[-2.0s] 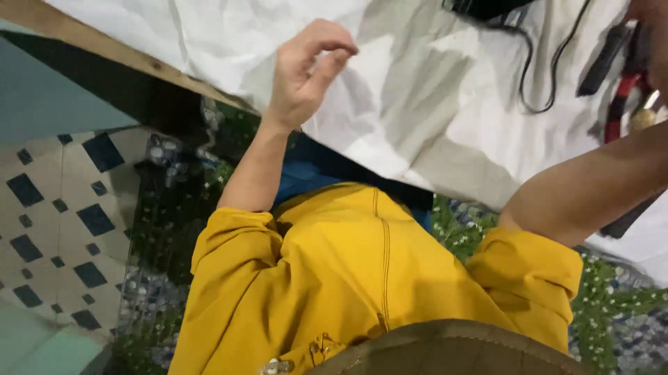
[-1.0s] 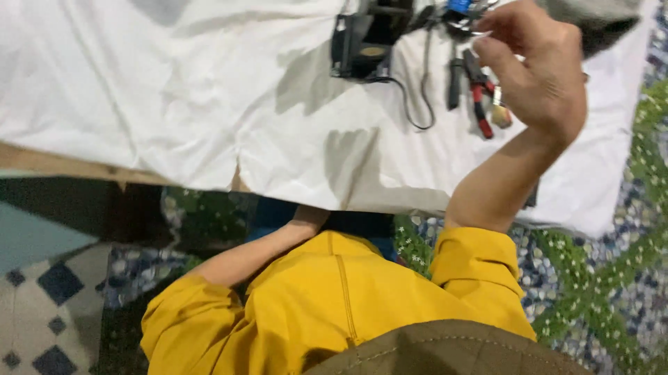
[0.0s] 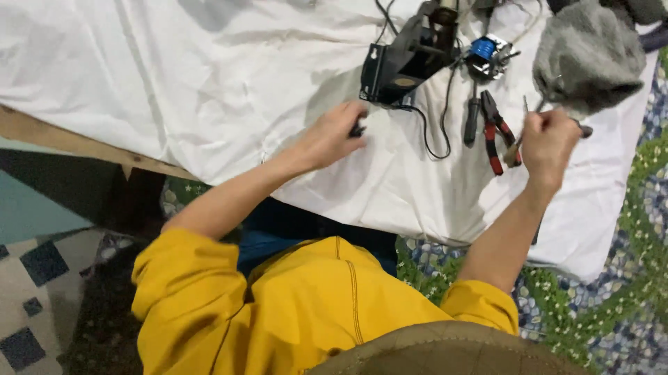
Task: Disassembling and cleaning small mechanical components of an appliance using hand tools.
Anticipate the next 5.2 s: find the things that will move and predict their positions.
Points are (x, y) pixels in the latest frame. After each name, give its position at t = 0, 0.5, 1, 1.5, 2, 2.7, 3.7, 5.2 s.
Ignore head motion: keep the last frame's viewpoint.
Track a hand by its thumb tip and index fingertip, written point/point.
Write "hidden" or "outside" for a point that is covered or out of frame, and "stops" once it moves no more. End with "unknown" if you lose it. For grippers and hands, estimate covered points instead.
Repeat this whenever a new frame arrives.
small paintbrush with gray handle: (527, 128) (425, 115) (418, 132) (424, 134) (421, 123) (413, 132) stops
small black knob with bolt: (357, 128) (368, 119) (369, 120) (370, 121) (383, 123) (384, 133) (385, 125) (387, 125)
left hand: (363, 146)/(368, 115) (370, 131)/(373, 105) (373, 131)/(374, 111) (373, 131)/(375, 111) (387, 135)/(388, 112) (390, 146)/(387, 124) (392, 130)/(391, 110) (389, 122)/(385, 119)
right hand: (531, 120)/(531, 124) (414, 109)/(415, 110) (409, 122)/(405, 124) (412, 123)/(409, 124) (404, 122)/(396, 129) (392, 134)/(392, 136) (390, 131)/(392, 127) (397, 128)/(394, 136)

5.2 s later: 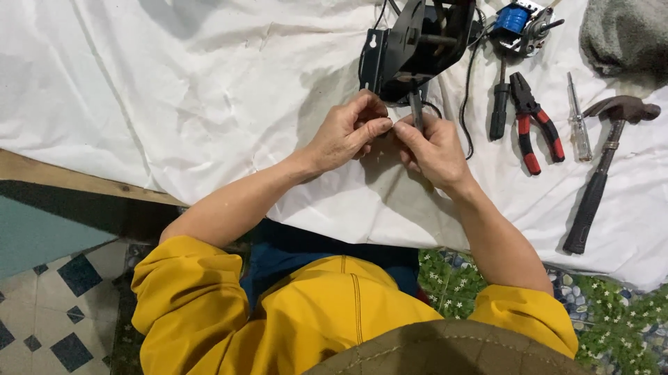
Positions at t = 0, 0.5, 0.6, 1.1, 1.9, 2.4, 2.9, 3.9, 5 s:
right hand: (401, 124)/(399, 132) (401, 124)/(400, 131) (397, 128)/(399, 130) (397, 130)/(399, 125) (397, 127)/(397, 126) (396, 128)/(397, 129) (398, 127)/(402, 117) stops

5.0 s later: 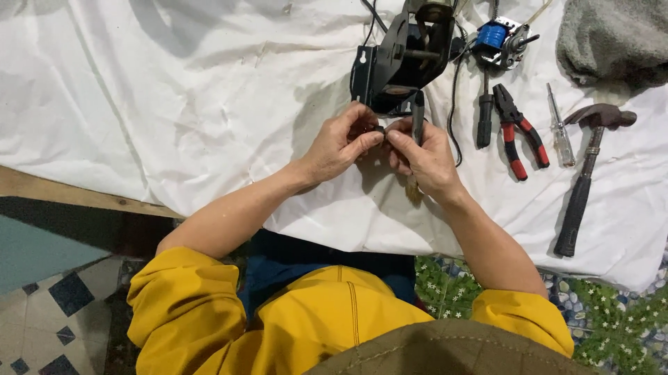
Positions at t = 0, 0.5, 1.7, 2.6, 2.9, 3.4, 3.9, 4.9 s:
left hand: (383, 132)/(377, 122) (382, 132)/(376, 122) (380, 132)/(374, 121) (381, 134)/(376, 121) (381, 133)/(376, 120) (381, 132)/(377, 117) (383, 131)/(381, 114) (375, 115)/(379, 116)

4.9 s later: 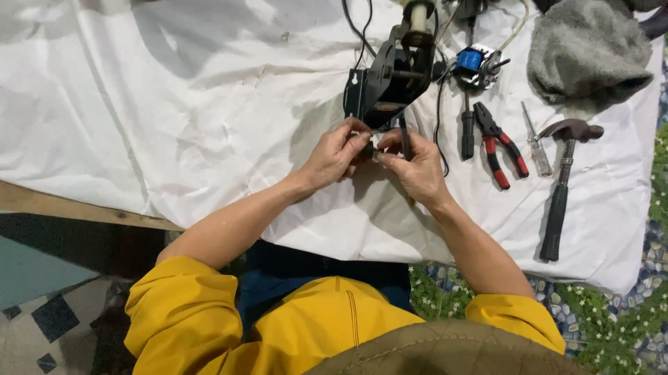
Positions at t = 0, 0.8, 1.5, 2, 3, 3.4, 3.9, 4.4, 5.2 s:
small paintbrush with gray handle: (408, 154) (409, 153) (399, 147) (458, 148) (420, 160) (427, 155) (418, 170) (424, 162) (430, 157)
left hand: (365, 134)/(369, 135) (375, 155)/(375, 133) (373, 162)/(366, 136) (370, 165)/(370, 137) (369, 168)/(369, 141) (370, 167)/(370, 142) (360, 135)/(366, 134) (367, 139)/(371, 136) (375, 152)/(369, 135)
right hand: (377, 159)/(384, 145) (377, 156)/(385, 143) (388, 159)/(398, 145) (488, 135)/(435, 136) (411, 147)/(400, 153) (422, 138)/(404, 148) (401, 155)/(397, 164) (410, 146)/(403, 156) (421, 133)/(407, 150)

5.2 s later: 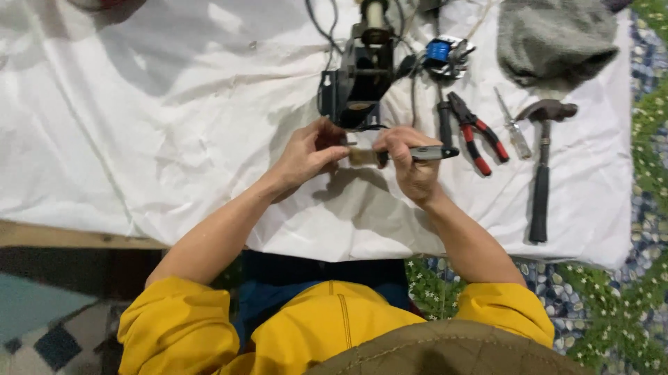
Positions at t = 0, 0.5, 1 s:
small paintbrush with gray handle: (402, 154) (400, 158) (412, 132)
right hand: (391, 131)/(379, 149) (388, 134)/(378, 152) (417, 113)/(395, 127)

